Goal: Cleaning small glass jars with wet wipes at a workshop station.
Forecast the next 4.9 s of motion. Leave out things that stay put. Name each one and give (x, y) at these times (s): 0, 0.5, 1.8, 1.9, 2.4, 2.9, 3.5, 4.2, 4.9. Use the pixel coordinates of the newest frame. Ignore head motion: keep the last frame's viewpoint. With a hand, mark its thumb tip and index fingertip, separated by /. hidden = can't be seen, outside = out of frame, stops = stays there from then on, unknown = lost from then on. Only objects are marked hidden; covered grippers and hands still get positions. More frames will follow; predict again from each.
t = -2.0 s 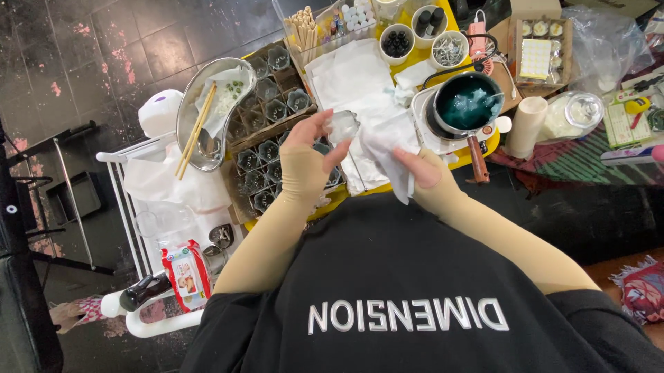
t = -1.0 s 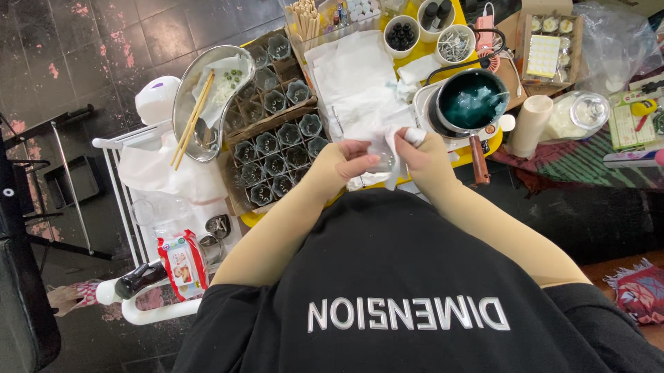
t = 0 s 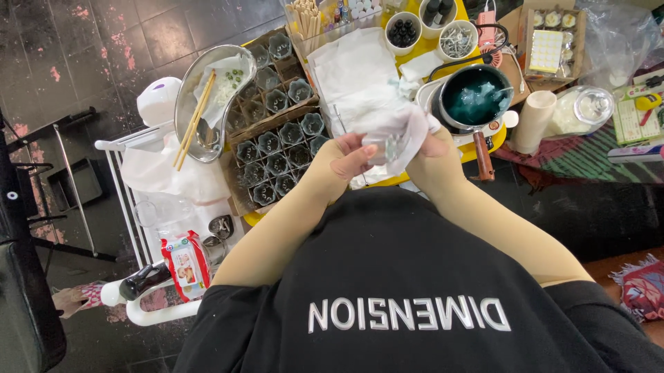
white wet wipe: (400, 135) (406, 131) (402, 140) (399, 153) (406, 156) (415, 152) (420, 151) (412, 142) (405, 163)
small hexagonal glass jar: (381, 148) (388, 156) (385, 149) (387, 153) (300, 87) (298, 78) (297, 68) stops
small hexagonal glass jar: (300, 91) (300, 91) (300, 91) (300, 91) hidden hidden hidden (363, 118) (391, 159)
left hand: (372, 147)/(380, 137) (392, 165)/(394, 133) (398, 163)/(389, 119) (395, 169)/(394, 128) (313, 97)/(293, 70) (308, 77)/(285, 62) (318, 103)/(281, 75) (354, 129)/(343, 116) (399, 171)/(391, 137)
right hand: (400, 133)/(394, 125) (404, 135)/(391, 133) (413, 117)/(402, 124) (407, 119)/(395, 132) (416, 151)/(399, 138) (441, 145)/(418, 133) (445, 142)/(420, 127) (434, 137)/(408, 121) (411, 121)/(394, 135)

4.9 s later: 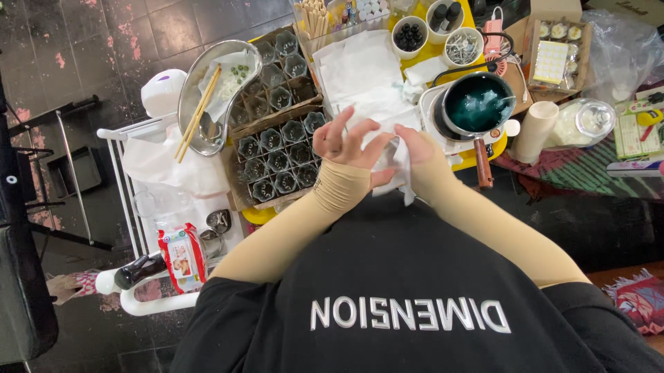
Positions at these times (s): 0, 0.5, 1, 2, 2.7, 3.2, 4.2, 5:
white wet wipe: (398, 164) (400, 160) (409, 170) (423, 164) (418, 166) (407, 166) (389, 140) (378, 156)
small hexagonal glass jar: (384, 159) (382, 161) (382, 164) (303, 97) (303, 89) stops
small hexagonal glass jar: (280, 97) (280, 97) (280, 97) (280, 97) (280, 97) (304, 111) (356, 140) (359, 161)
left hand: (392, 172)/(384, 137) (381, 162)/(387, 160) (359, 158)/(388, 162) (319, 107)/(294, 95) (291, 105)/(268, 96) (294, 107)/(263, 90) (348, 139)/(355, 134) (370, 179)/(366, 140)
right hand: (405, 123)/(389, 136) (400, 168)/(400, 143) (430, 156)/(404, 142) (427, 160)/(418, 141) (408, 181)/(411, 150) (401, 178)/(402, 151) (393, 149)/(390, 126) (388, 149)/(380, 142)

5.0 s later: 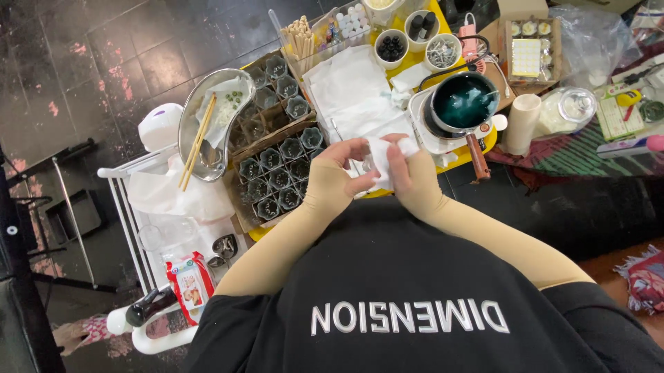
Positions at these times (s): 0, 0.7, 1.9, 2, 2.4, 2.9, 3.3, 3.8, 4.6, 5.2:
white wet wipe: (381, 160) (387, 170) (520, 144) (522, 143) (500, 163) (409, 154) (371, 156) (381, 173) (386, 145) (402, 158)
small hexagonal glass jar: (363, 166) (367, 161) (390, 165) (391, 165) (393, 162) (359, 155) (350, 161) (365, 178) (339, 153) (264, 109)
left hand: (375, 183)/(368, 145) (361, 167)/(360, 157) (381, 164)/(384, 160) (381, 164)/(383, 160) (384, 164)/(384, 159) (353, 161)/(349, 149) (349, 169)/(341, 153) (372, 192)/(362, 159) (342, 174)/(326, 146) (280, 118)/(256, 101)
right hand: (390, 152)/(381, 146) (396, 166)/(392, 158) (554, 121)/(524, 121) (553, 120)/(525, 121) (517, 150)/(508, 149) (415, 140)/(393, 149) (388, 165)/(361, 148) (381, 147)/(379, 172) (399, 138)/(369, 130) (412, 165)/(402, 152)

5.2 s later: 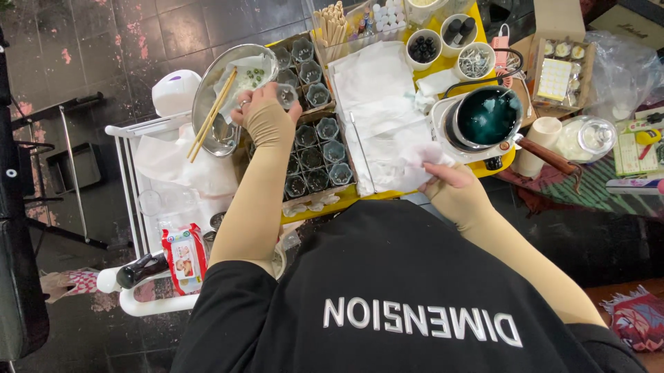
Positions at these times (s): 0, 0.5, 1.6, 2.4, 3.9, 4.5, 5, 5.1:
white wet wipe: (418, 166) (420, 166) (420, 147) (423, 170) (417, 158) (440, 159) (428, 165) (428, 166)
small hexagonal glass jar: (284, 96) (296, 104) stops
small hexagonal glass jar: (328, 128) (328, 128) (351, 138) (409, 173) (386, 172) (329, 128) stops
left hand: (299, 107)/(277, 87) (316, 107)/(292, 94) (348, 140)/(351, 135) (416, 195)/(417, 156) (397, 188)/(372, 168) (337, 139)/(311, 129) (341, 162)/(310, 147) (340, 164)/(313, 156)
right hand: (427, 174)/(420, 159) (441, 161)/(428, 149) (433, 153)/(421, 144) (420, 159)/(412, 142) (427, 138)/(407, 150) (479, 142)/(439, 132) (464, 145)/(423, 139) (464, 146)/(422, 140)

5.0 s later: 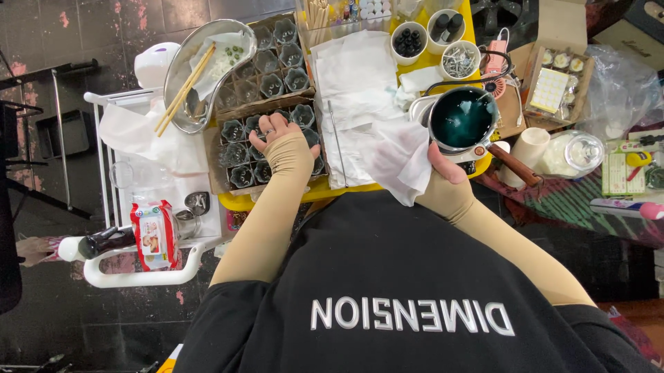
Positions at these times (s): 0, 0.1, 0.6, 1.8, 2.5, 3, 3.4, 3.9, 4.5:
white wet wipe: (399, 159) (399, 159) (400, 159) (390, 163) (359, 132) (386, 132) (369, 154) (356, 140) (323, 145)
small hexagonal glass jar: (309, 138) (309, 138) (306, 137) (370, 153) (354, 155) (356, 144) (341, 127) (325, 147) (316, 157)
left hand: (319, 149)/(289, 131) (318, 151)/(292, 141) (314, 157)/(294, 143) (373, 160)/(372, 148) (349, 146)/(362, 141) (352, 146)/(349, 141) (336, 138)/(332, 123) (321, 160)/(314, 141) (329, 173)/(322, 147)
right hand: (435, 141)/(398, 132) (435, 142)/(396, 132) (423, 151)/(393, 139) (396, 134)/(391, 137) (379, 157)/(369, 146) (372, 144)/(373, 126) (383, 142)/(382, 131) (360, 141)/(363, 123) (339, 157)/(330, 138)

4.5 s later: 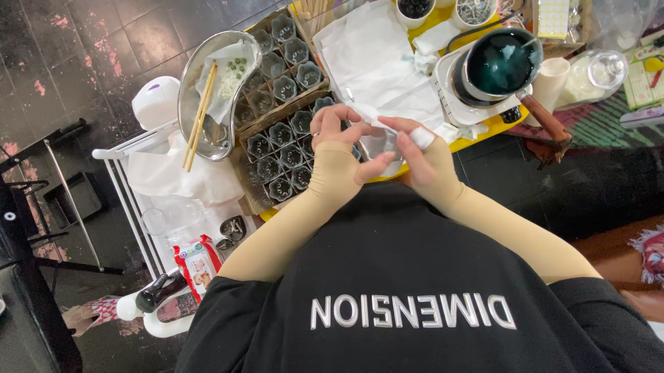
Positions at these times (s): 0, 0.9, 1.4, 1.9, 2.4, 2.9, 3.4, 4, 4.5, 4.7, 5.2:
white wet wipe: (378, 133) (372, 137) (394, 143) (403, 154) (415, 154) (424, 133) (387, 127) (373, 152) stops
small hexagonal glass jar: (378, 145) (364, 146) (384, 150) (331, 122) (337, 126) (311, 124) (297, 140) (302, 150) (304, 151) (301, 151) (297, 153)
thin metal rod: (350, 97) (350, 97) (350, 97) (350, 97) (350, 97) (350, 97) (350, 97) (346, 115) (350, 106) (346, 113) (315, 136)
left hand: (389, 160)/(373, 136) (368, 148)/(360, 136) (393, 169)/(380, 138) (346, 135)/(323, 117) (351, 138)/(322, 124) (325, 134)/(301, 127) (312, 148)/(286, 136) (308, 156)/(288, 147) (309, 159)/(293, 150) (303, 159)/(290, 152) (301, 162)/(287, 155)
right hand: (400, 140)/(382, 123) (392, 154)/(381, 138) (402, 126)/(382, 132) (410, 133)/(391, 150) (422, 140)/(406, 136) (410, 135)/(406, 148) (385, 130)/(384, 121) (375, 134)/(384, 130) (402, 124)/(398, 108) (398, 137)/(395, 119) (384, 116)/(382, 118)

